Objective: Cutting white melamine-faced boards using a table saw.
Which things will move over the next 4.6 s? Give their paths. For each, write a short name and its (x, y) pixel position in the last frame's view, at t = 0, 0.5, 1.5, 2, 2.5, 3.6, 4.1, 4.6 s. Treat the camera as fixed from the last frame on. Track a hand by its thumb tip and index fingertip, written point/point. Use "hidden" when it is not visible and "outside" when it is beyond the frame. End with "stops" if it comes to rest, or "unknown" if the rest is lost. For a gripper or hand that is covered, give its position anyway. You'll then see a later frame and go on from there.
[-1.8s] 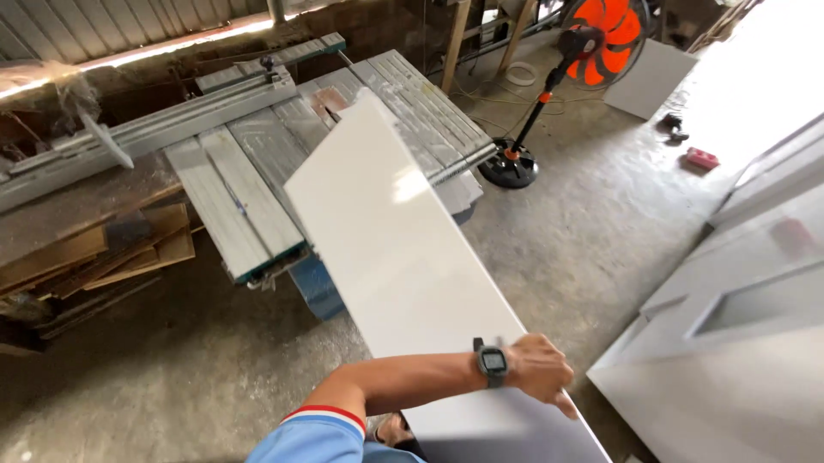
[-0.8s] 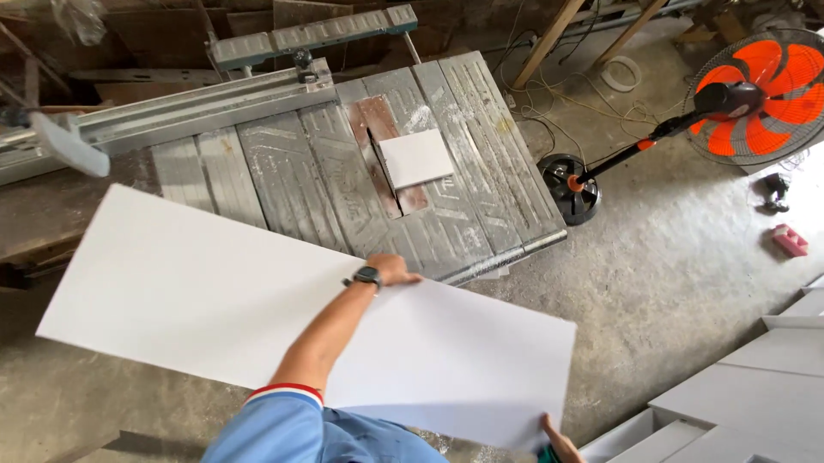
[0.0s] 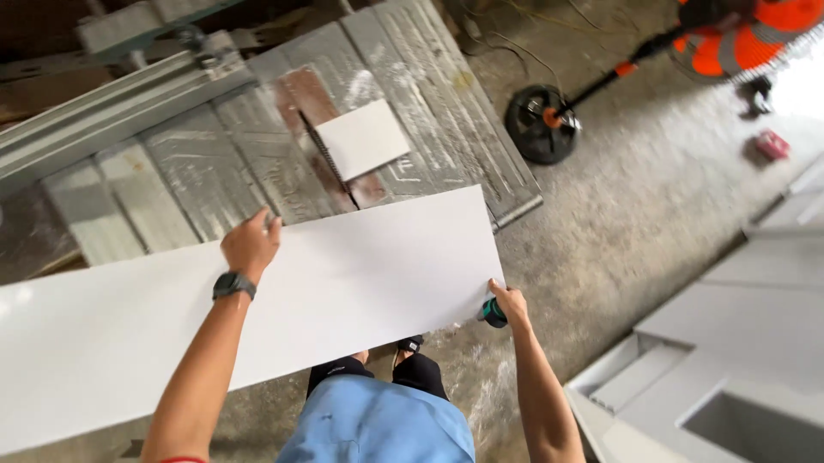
long white melamine board: (232, 313) (234, 314) (264, 285) (297, 274) (313, 277) (299, 300) (332, 309) (326, 317)
green and black tape measure: (493, 313) (500, 311) (458, 322) (362, 327) (362, 340) (302, 399) (345, 388) (384, 375)
left hand: (278, 226)/(266, 213) (268, 421)/(238, 432) outside unknown
right hand: (489, 281)/(500, 291) (498, 281)/(501, 286) (461, 290)/(441, 301) (366, 300)/(351, 320) (365, 314)/(361, 324) (319, 370)/(305, 375) (350, 358)/(352, 368) (387, 346)/(384, 356)

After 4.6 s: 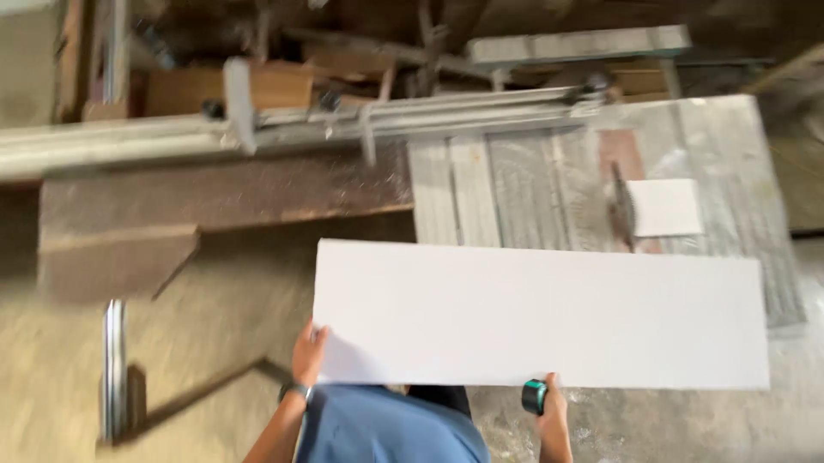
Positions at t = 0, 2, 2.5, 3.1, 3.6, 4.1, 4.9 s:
long white melamine board: (538, 316) (520, 310) (515, 311) (515, 330) (516, 331) (529, 338) (530, 325)
green and black tape measure: (533, 396) (524, 394) (523, 396) (522, 418) (529, 424) (528, 438) (532, 416)
sliding saw carriage with aluminium fence: (328, 129) (341, 130) (342, 142) (343, 155) (342, 157) (332, 170) (344, 175)
left hand: (328, 327)/(317, 318) (305, 137)/(301, 113) unknown
right hand: (552, 372)/(539, 380) (547, 367)/(527, 378) (549, 374)/(528, 380) (544, 390)/(526, 393) (550, 394)/(533, 403) (547, 403)/(533, 410) (550, 386)/(537, 400)

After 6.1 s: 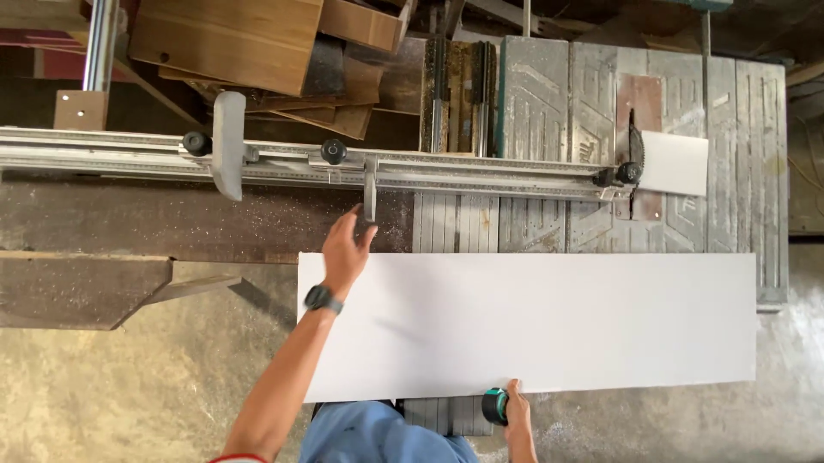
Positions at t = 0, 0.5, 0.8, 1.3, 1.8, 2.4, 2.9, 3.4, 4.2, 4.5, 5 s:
long white melamine board: (528, 322) (529, 322) (525, 319) (524, 322) (519, 320) (482, 317) (488, 310) (494, 326) (579, 333) (569, 332) (615, 352)
green and black tape measure: (494, 406) (498, 406) (501, 400) (509, 400) (508, 401) (474, 382) (457, 370) (455, 383) (518, 360) (522, 353) (550, 423)
grey fence flip stop: (369, 190) (375, 193) (377, 190) (373, 187) (358, 184) (372, 205) (380, 228) (400, 270) stops
left hand: (375, 229)/(357, 207) (378, 216)/(372, 207) (383, 215)/(375, 207) (389, 215)/(383, 208) (384, 213)/(376, 204) (375, 213)/(364, 207) (343, 206)/(336, 199) unknown
right hand: (517, 376)/(502, 390) (518, 375)/(510, 391) (521, 372)/(513, 388) (526, 372)/(512, 389) (525, 373)/(511, 388) (496, 363)/(480, 372) (486, 354)/(474, 362) (485, 365)/(470, 368) (546, 345)/(533, 349) (549, 344)/(533, 348) (570, 406)/(558, 402)

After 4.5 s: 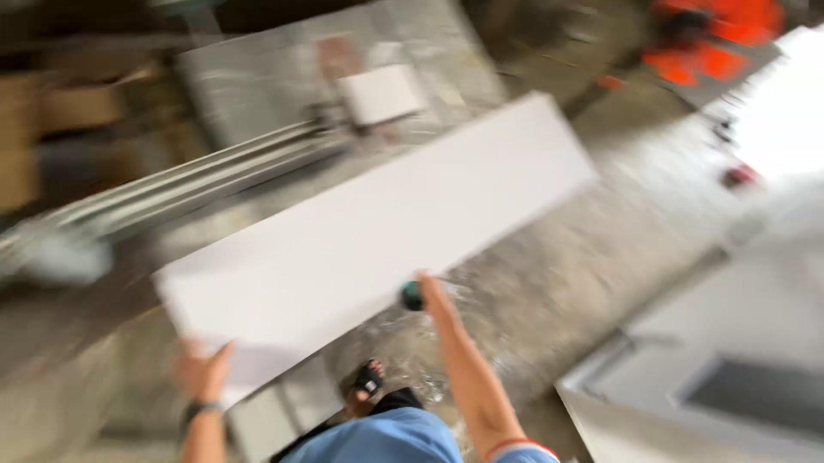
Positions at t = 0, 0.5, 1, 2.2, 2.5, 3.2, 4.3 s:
long white melamine board: (380, 244) (433, 236) (481, 228) (460, 223) (461, 235) stops
green and black tape measure: (412, 296) (458, 335) (544, 396) (535, 344) (532, 332) (477, 318) (794, 309)
right hand: (424, 272)/(423, 286) (461, 309)/(459, 314) (542, 377)/(533, 376) (542, 319)/(523, 320) (524, 316)/(508, 316) (487, 335)/(467, 293) (763, 296)/(755, 304)

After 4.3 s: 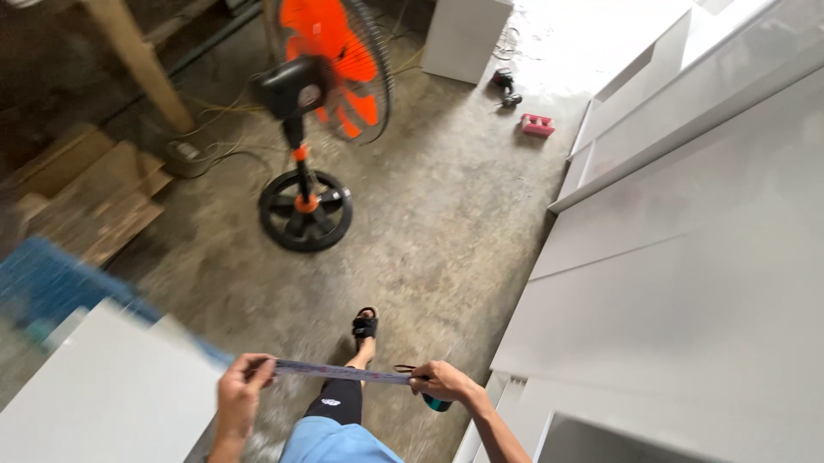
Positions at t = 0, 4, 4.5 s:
green and black tape measure: (435, 392) hidden outside
squarish glossy white board: (463, 39) (331, 368) outside
right hand: (413, 384)/(416, 390) (322, 332)/(310, 329) unknown

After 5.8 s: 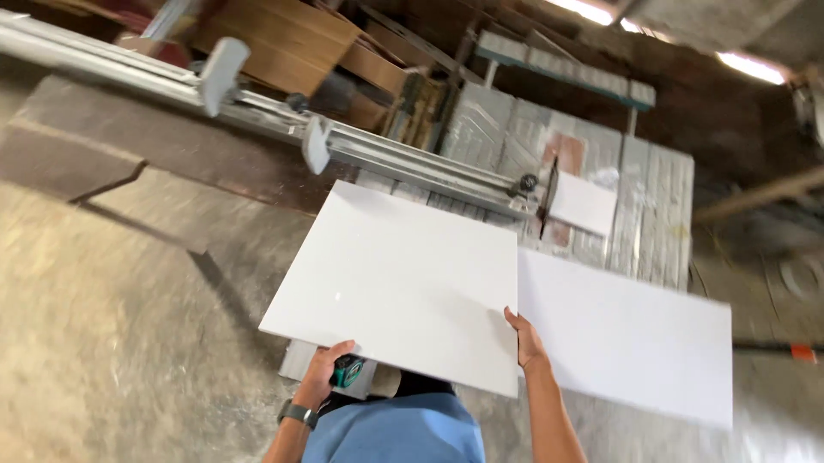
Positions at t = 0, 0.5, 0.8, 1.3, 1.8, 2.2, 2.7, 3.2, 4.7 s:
long white melamine board: (566, 322) (566, 322) (566, 322) (566, 322) (524, 341) (501, 365) (495, 363) (485, 374) (481, 380)
green and black tape measure: (345, 370) (345, 336) (344, 332) (346, 303) (346, 299) (356, 300) (365, 294) (368, 280) (323, 204)
squarish glossy white board: (406, 286) (399, 255) (396, 253) (395, 229) (401, 226) (409, 226) (416, 221) (414, 202) (412, 196)
left hand: (351, 341)/(355, 335) (352, 312)/(356, 312) (354, 305)/(355, 307) (350, 278)/(357, 282) (350, 271)/(356, 277) (361, 274)/(365, 279) (373, 267)/(375, 272) (374, 253)/(376, 260) (342, 188)/(331, 188)
right hand: (505, 309)/(497, 307) (500, 296)/(497, 316) (501, 291)/(497, 309) (529, 313)/(536, 332) (497, 366)/(501, 373) (484, 389)/(494, 393) (487, 389)/(492, 393) (490, 417)/(492, 421) (484, 431)/(486, 437)

